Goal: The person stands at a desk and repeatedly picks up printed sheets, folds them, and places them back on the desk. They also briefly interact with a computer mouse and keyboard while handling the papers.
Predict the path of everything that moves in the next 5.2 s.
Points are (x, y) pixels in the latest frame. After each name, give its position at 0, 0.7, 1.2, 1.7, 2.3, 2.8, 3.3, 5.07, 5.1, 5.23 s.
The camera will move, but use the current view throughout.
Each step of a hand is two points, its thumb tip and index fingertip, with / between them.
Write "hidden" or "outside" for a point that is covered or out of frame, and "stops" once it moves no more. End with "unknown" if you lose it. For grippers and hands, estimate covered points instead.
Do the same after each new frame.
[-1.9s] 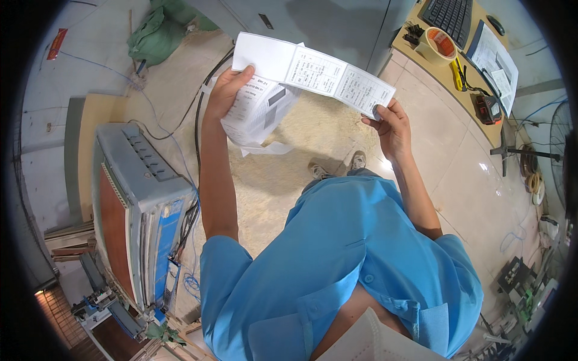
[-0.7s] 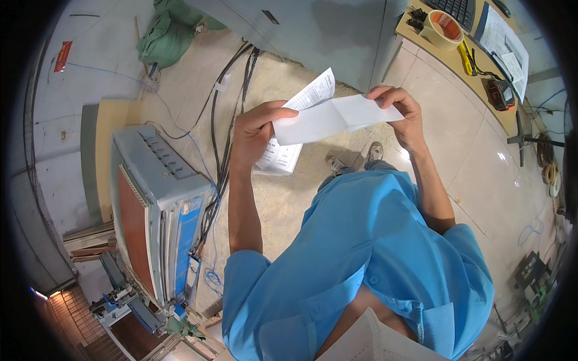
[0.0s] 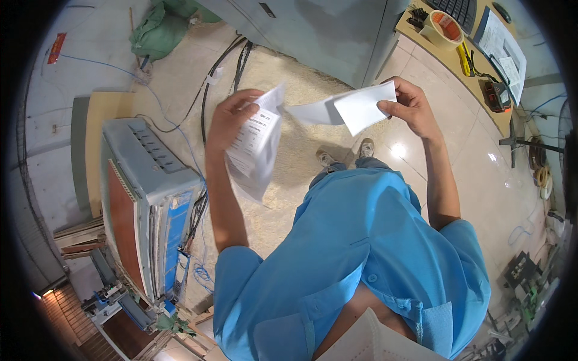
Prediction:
folded white label slip: (361, 108) (375, 100) (368, 105) (388, 101) (397, 104) (401, 102) (408, 127) (487, 204) (488, 205) (489, 200)
long printed label strip: (255, 135) (302, 142) (324, 129) (326, 137) (323, 134) (336, 134) (351, 161) (453, 233) (454, 233) (454, 228)
printed sheet with gray diagrams: (259, 171) hidden hidden hidden hidden hidden hidden (433, 287) (434, 286) hidden
left hand: (261, 109)/(265, 93) (340, 93)/(344, 86) (333, 91)/(342, 83) (350, 100)/(354, 96) (367, 101)/(364, 101) (375, 98)/(373, 100) (382, 119)/(378, 119) (483, 201)/(477, 197) (483, 199)/(478, 195) (485, 196)/(479, 190)
right hand: (381, 104)/(376, 94) (399, 104)/(394, 97) (390, 122)/(387, 107) (406, 91)/(399, 85) (406, 88)/(401, 88) (412, 86)/(407, 85) (415, 104)/(411, 105) (493, 188)/(490, 187) (493, 188)/(491, 186) (495, 189)/(495, 184)

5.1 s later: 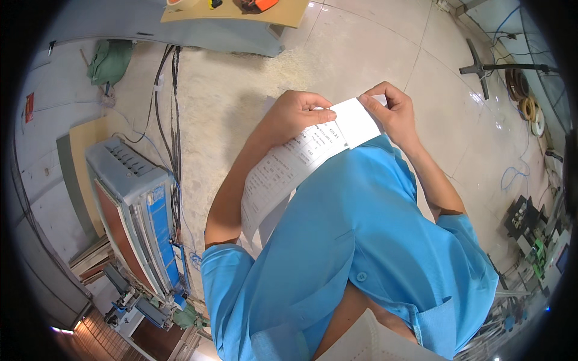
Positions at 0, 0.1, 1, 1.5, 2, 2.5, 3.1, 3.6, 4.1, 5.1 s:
folded white label slip: (358, 121) (357, 113) (359, 140) (360, 134) (367, 100) (363, 77) (369, 18) outside outside outside
long printed label strip: (287, 164) (287, 159) (288, 167) (299, 171) (298, 159) (304, 142) (288, 134) (270, 46) (290, 36) (287, 27)
printed sheet with gray diagrams: (264, 230) hidden hidden hidden (273, 222) (294, 178) (277, 163) (275, 122) (264, 52) (272, 46)
left hand: (331, 113)/(331, 111) (337, 109)/(336, 105) (339, 123)/(336, 120) (338, 112)/(337, 112) (317, 109)/(316, 105) (334, 100)/(331, 76) (306, 96)/(301, 92) outside outside/(259, 7) outside
right hand: (360, 96)/(361, 96) (362, 97)/(365, 90) (346, 121)/(343, 123) (344, 110)/(344, 119) (364, 77)/(363, 83) (349, 53)/(349, 60) outside outside outside outside

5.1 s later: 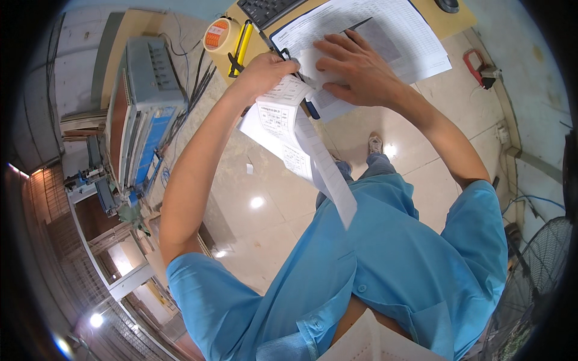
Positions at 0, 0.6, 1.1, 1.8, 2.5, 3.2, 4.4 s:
folded white label slip: (318, 69) (316, 67) (328, 65) (317, 70) (320, 64) (366, 45) (288, 186)
long printed label strip: (284, 122) (285, 120) (282, 121) (283, 119) (287, 122) (260, 144) (279, 228)
printed sheet with gray diagrams: (260, 135) (260, 136) (259, 135) (261, 135) (264, 133) (300, 188) (271, 208)
left hand: (300, 67)/(294, 75) (301, 66)/(295, 76) (299, 68)/(294, 75) (298, 66)/(294, 77) (295, 64)/(288, 72) (261, 93)/(262, 96) (269, 208)/(265, 198)
right hand: (328, 84)/(321, 67) (324, 89)/(318, 68) (335, 78)/(324, 58) (324, 90)/(317, 66) (322, 75)/(308, 46) (365, 31)/(345, 23) (274, 181)/(271, 175)

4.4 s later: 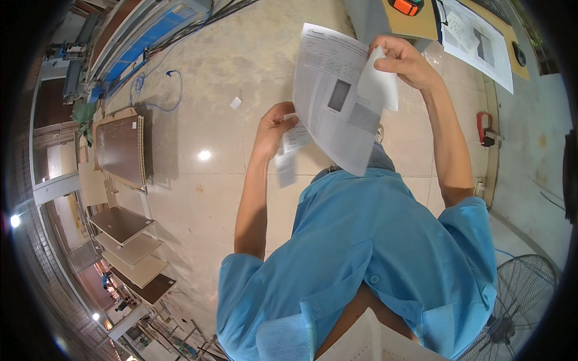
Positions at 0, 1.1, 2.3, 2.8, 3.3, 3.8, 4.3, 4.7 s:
folded white label slip: (383, 81) (278, 83) (308, 84) (309, 106) (308, 105) (313, 125) (319, 140) (323, 138)
long printed label strip: (291, 149) (308, 206) (337, 204) (339, 205) (338, 206) (343, 203) (354, 194) (358, 191)
printed sheet with gray diagrams: (336, 99) (287, 129) (292, 150) (295, 150) (294, 150) (297, 157) (295, 159) (292, 152)
left hand: (292, 119)/(294, 105) (276, 166)/(278, 159) (295, 175)/(293, 166) (296, 176)/(296, 166) (296, 176)/(297, 167) (298, 172)/(305, 159) (321, 153)/(323, 145) (326, 148)/(325, 140)
right hand: (374, 67)/(369, 62) (264, 80)/(259, 81) (304, 65)/(291, 64) (307, 90)/(294, 85) (308, 89)/(296, 85) (313, 111)/(305, 108) (318, 128)/(312, 124) (325, 125)/(320, 120)

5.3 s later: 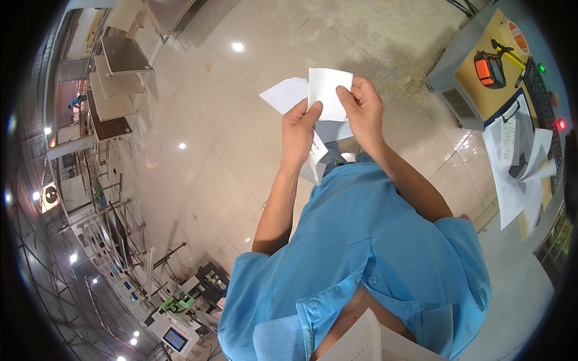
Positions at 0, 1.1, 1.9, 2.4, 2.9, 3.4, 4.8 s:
folded white label slip: (329, 94) (279, 120) (371, 105) (442, 123) (515, 155) (525, 138) (523, 178)
long printed label strip: (314, 157) (206, 175) (289, 122) (378, 144) (488, 186) (486, 165) hidden
printed sheet with gray diagrams: (289, 96) (323, 105) (364, 145) (456, 146) (508, 184) (512, 173) (494, 205)
left hand: (318, 104)/(326, 102) (270, 124)/(277, 125) (364, 86)/(358, 85) (444, 106)/(457, 105) (524, 137)/(511, 125) (528, 129)/(516, 121) (525, 167)/(523, 157)
right hand: (341, 89)/(343, 84) (332, 74)/(332, 73) (390, 105)/(394, 105) unknown

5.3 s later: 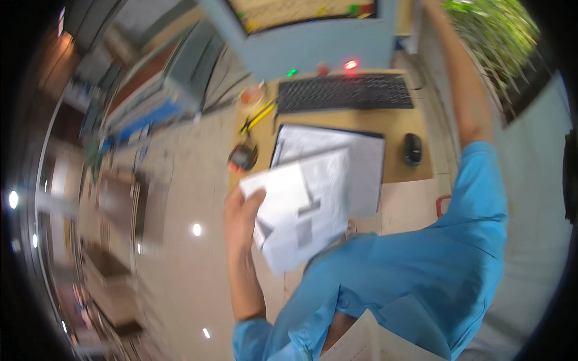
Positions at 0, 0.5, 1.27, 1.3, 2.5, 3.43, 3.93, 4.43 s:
folded white label slip: (280, 188) (259, 195) (245, 204) (245, 204) (251, 206) (250, 209) (249, 210) (234, 216)
long printed label strip: (260, 235) hidden hidden hidden (261, 260) (267, 265) (262, 265) (257, 265)
printed sheet with gray diagrams: (305, 209) (293, 205) (284, 211) (285, 210) (286, 212) (286, 216) (285, 215) (267, 215)
left hand: (262, 192)/(264, 181) (244, 203)/(245, 194) (234, 210)/(236, 201) (235, 210)/(236, 201) (241, 213)/(242, 205) (240, 216)/(240, 208) (241, 215)/(240, 208) (226, 223)/(224, 215)
right hand: outside outside outside outside outside outside outside (379, 111)/(371, 103)

